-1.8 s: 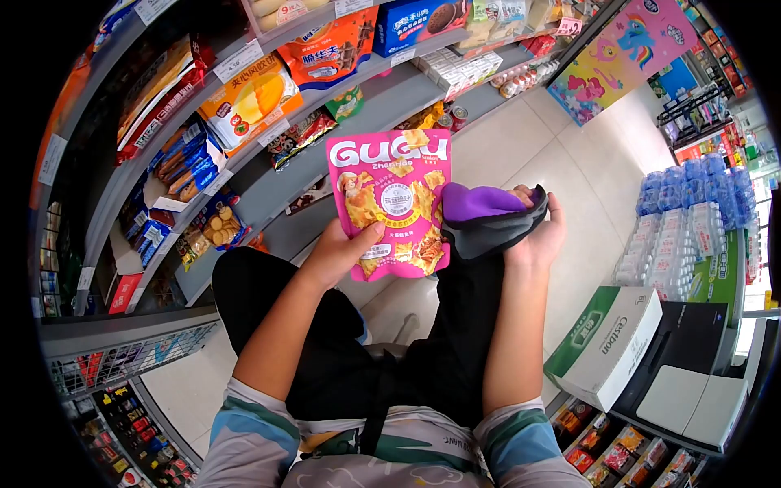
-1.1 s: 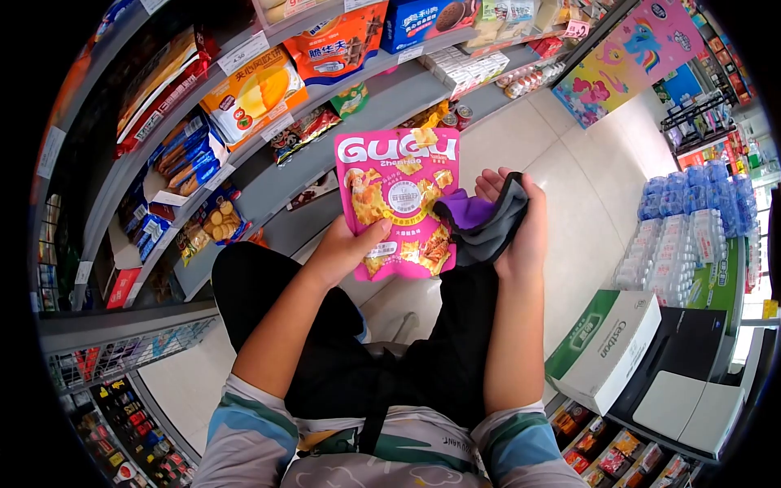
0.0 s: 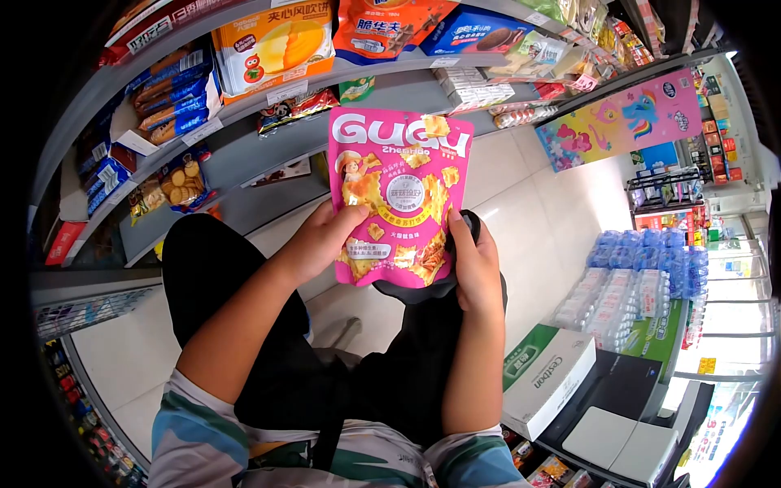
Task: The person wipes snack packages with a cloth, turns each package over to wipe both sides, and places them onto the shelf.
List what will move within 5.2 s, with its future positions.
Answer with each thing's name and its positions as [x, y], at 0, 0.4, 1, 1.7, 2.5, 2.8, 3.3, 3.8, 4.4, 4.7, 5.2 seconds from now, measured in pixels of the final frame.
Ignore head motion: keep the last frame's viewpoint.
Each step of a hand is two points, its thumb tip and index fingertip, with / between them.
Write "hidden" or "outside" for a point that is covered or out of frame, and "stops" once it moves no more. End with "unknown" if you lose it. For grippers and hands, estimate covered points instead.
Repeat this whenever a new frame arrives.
pink GuGu snack pouch: [398, 196] [401, 193] [411, 186] [390, 163] [382, 167] [374, 169] [394, 195] [413, 220] [465, 308] [463, 305] [450, 282]
purple and gray cloth: [442, 278] [444, 275] [450, 271] [437, 260] [439, 211] [430, 214] [446, 219] [476, 232] [513, 337] [522, 332] [560, 339]
left hand: [365, 206]/[382, 199] [365, 201]/[384, 195] [395, 250]/[411, 211] [389, 223]/[399, 190] [386, 210]/[393, 188] [378, 205]/[387, 184] [383, 250]/[395, 211] [395, 280]/[412, 241] [446, 362]/[461, 335] [449, 355]/[462, 331] [445, 330]/[455, 309]
right hand: [454, 213]/[443, 214] [456, 211]/[446, 211] [468, 207]/[457, 205] [493, 213]/[452, 202] [443, 231]/[444, 188] [410, 238]/[420, 191] [442, 218]/[445, 182] [474, 235]/[477, 196] [528, 330]/[523, 315] [549, 310]/[538, 301] [630, 375]/[616, 352]

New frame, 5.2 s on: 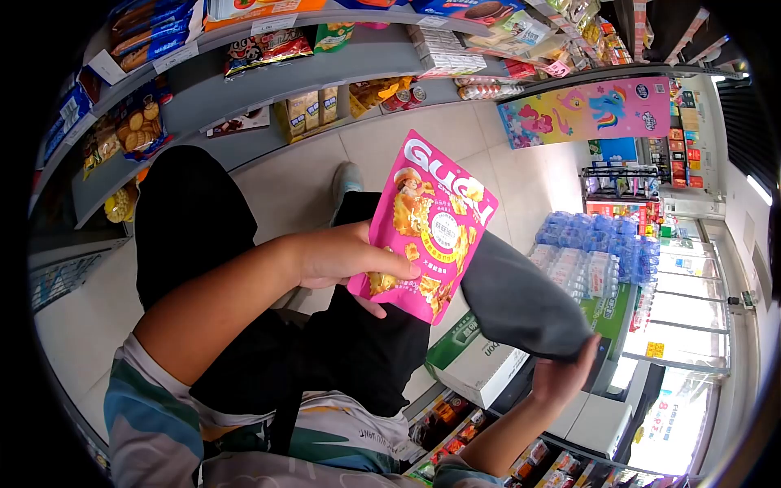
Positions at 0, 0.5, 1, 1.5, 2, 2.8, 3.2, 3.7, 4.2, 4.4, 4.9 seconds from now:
pink GuGu snack pouch: [427, 227] [418, 269] [394, 269] [448, 171] [411, 262] [439, 309] [429, 306] [408, 300] [415, 294] [422, 287] [420, 300]
purple and gray cloth: [525, 299] [481, 254] [451, 224] [439, 259] [450, 259] [538, 300] [582, 309] [497, 282] [396, 296] [411, 295] [451, 255]
left hand: [425, 275]/[428, 257] [411, 314]/[420, 288] [404, 300]/[416, 282] [393, 204]/[429, 243] [399, 249]/[395, 259] [422, 276]/[423, 263] [406, 270]/[406, 268] [405, 261]/[409, 256] [346, 254]/[354, 253] [342, 255]/[353, 254] [396, 251]/[398, 250]
right hand: [596, 337]/[581, 314] [477, 258]/[463, 238] [423, 243]/[426, 206] [383, 357]/[375, 298] [442, 341]/[441, 291] [575, 326]/[574, 290] [607, 353]/[613, 316] [470, 288]/[480, 256] [344, 393]/[354, 347] [373, 385]/[376, 342] [504, 309]/[492, 300]

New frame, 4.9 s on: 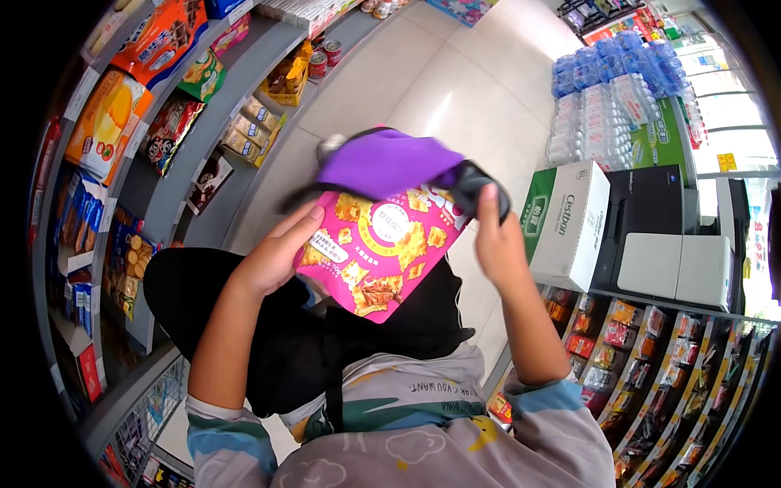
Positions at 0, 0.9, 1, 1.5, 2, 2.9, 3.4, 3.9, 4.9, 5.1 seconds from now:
pink GuGu snack pouch: [382, 232] [241, 113] [229, 115] [225, 133] [234, 137] [216, 234] [216, 232] [218, 232] [233, 224] [234, 222]
purple and gray cloth: [394, 168] [276, 177] [274, 188] [269, 246] [281, 225] [299, 232] [290, 235] [296, 236] stops
left hand: [315, 206]/[336, 199] [215, 163]/[223, 130] [208, 164]/[214, 134] [232, 200]/[224, 153] [217, 243]/[191, 204] [240, 286]/[237, 253] [236, 285]/[237, 255] [187, 262]/[227, 240] unknown
right hand: [485, 190]/[480, 185] [277, 258]/[243, 227] [296, 265]/[271, 250] [229, 165]/[240, 145] [263, 141]/[256, 148] [250, 182]/[243, 189] [245, 196]/[239, 196] [250, 193]/[243, 195] [257, 186]/[247, 189] [259, 181]/[249, 185]

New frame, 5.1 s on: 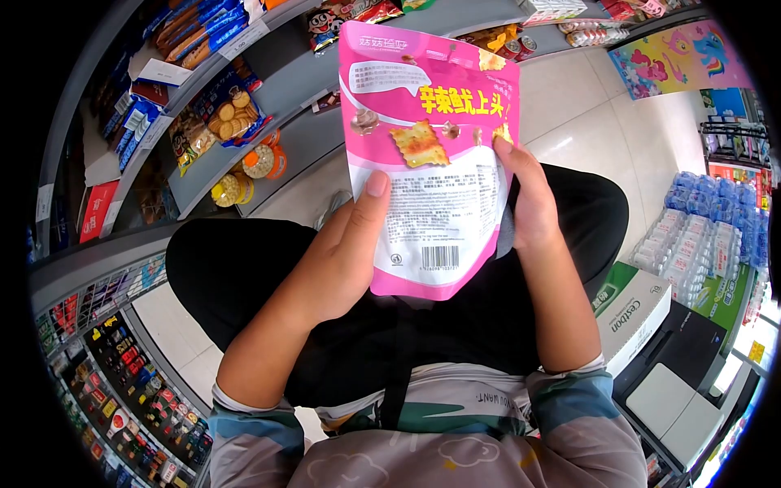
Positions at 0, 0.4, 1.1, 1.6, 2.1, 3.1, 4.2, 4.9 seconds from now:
pink GuGu snack pouch: [430, 159] [430, 160] [433, 159] [433, 158] [433, 158] [448, 152] stops
right hand: [500, 142]/[472, 133] [499, 141]/[476, 133] [501, 144]/[481, 133] [502, 141]/[481, 131] [503, 141]/[483, 132] [522, 140]/[503, 122] stops

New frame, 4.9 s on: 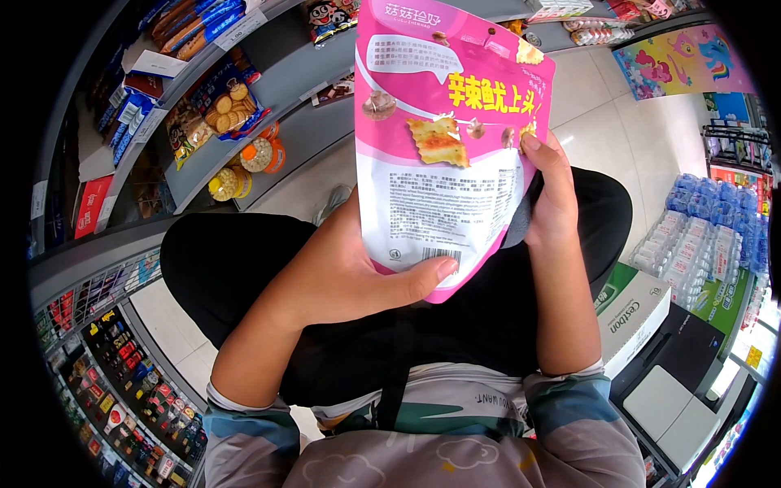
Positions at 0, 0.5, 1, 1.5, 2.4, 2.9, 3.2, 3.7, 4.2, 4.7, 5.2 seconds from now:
pink GuGu snack pouch: [448, 150] [447, 151] [445, 151] [445, 149] [446, 143] [450, 122] [467, 119] [474, 112] [471, 104] [459, 99] [463, 94]
purple and gray cloth: [520, 220] [519, 220] [518, 221] [517, 221] [522, 216] [571, 211] [562, 214] [549, 214] [540, 209] [531, 201] [533, 193]
right hand: [529, 134]/[505, 114] [528, 134]/[506, 115] [526, 135]/[505, 116] [526, 135]/[503, 115] [528, 136]/[507, 112] [626, 135]/[597, 137] [588, 138]/[547, 132] [554, 137]/[543, 128] [552, 129]/[535, 122] [539, 118]/[523, 113] [541, 118]/[531, 114]

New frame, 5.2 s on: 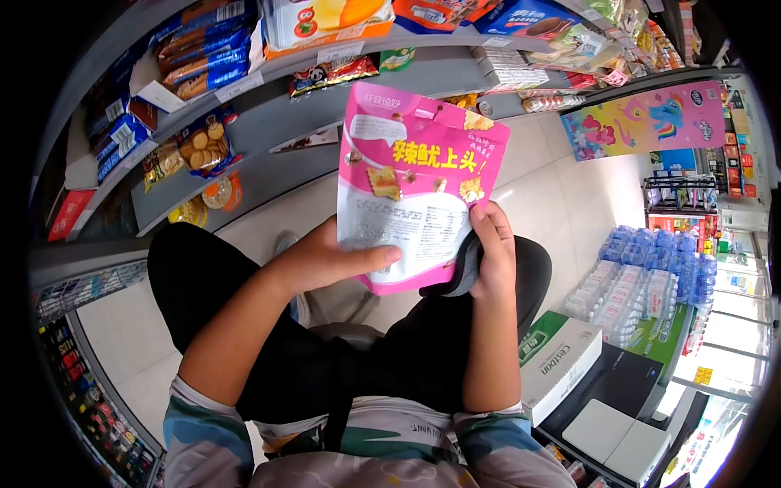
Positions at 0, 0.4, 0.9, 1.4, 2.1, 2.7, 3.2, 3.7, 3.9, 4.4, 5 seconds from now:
pink GuGu snack pouch: [416, 187] [421, 186] [407, 178] [400, 185] [380, 195] [376, 172] [386, 164] [408, 156] [416, 152] [423, 159] [430, 170]
purple and gray cloth: [463, 268] [465, 269] [451, 261] [478, 230] [430, 231] [419, 231] [415, 234] [413, 252] [421, 252] [451, 272] [460, 282]
left hand: [396, 255]/[398, 220] [404, 256]/[403, 210] [402, 239]/[396, 206] [395, 219]/[397, 202] [374, 194]/[388, 196] [350, 180]/[379, 178] [340, 177]/[388, 177] [357, 174]/[413, 178] [368, 173]/[423, 179] [378, 175]/[427, 175] [380, 183]/[440, 181]
right hand: [476, 209]/[468, 204] [479, 210]/[469, 202] [495, 222]/[489, 218] [507, 217]/[507, 201] [439, 229]/[439, 203] [425, 242]/[427, 207] [419, 256]/[421, 226] [382, 303]/[387, 256] [388, 298]/[390, 253] [446, 279]/[455, 256] [464, 294]/[465, 272]

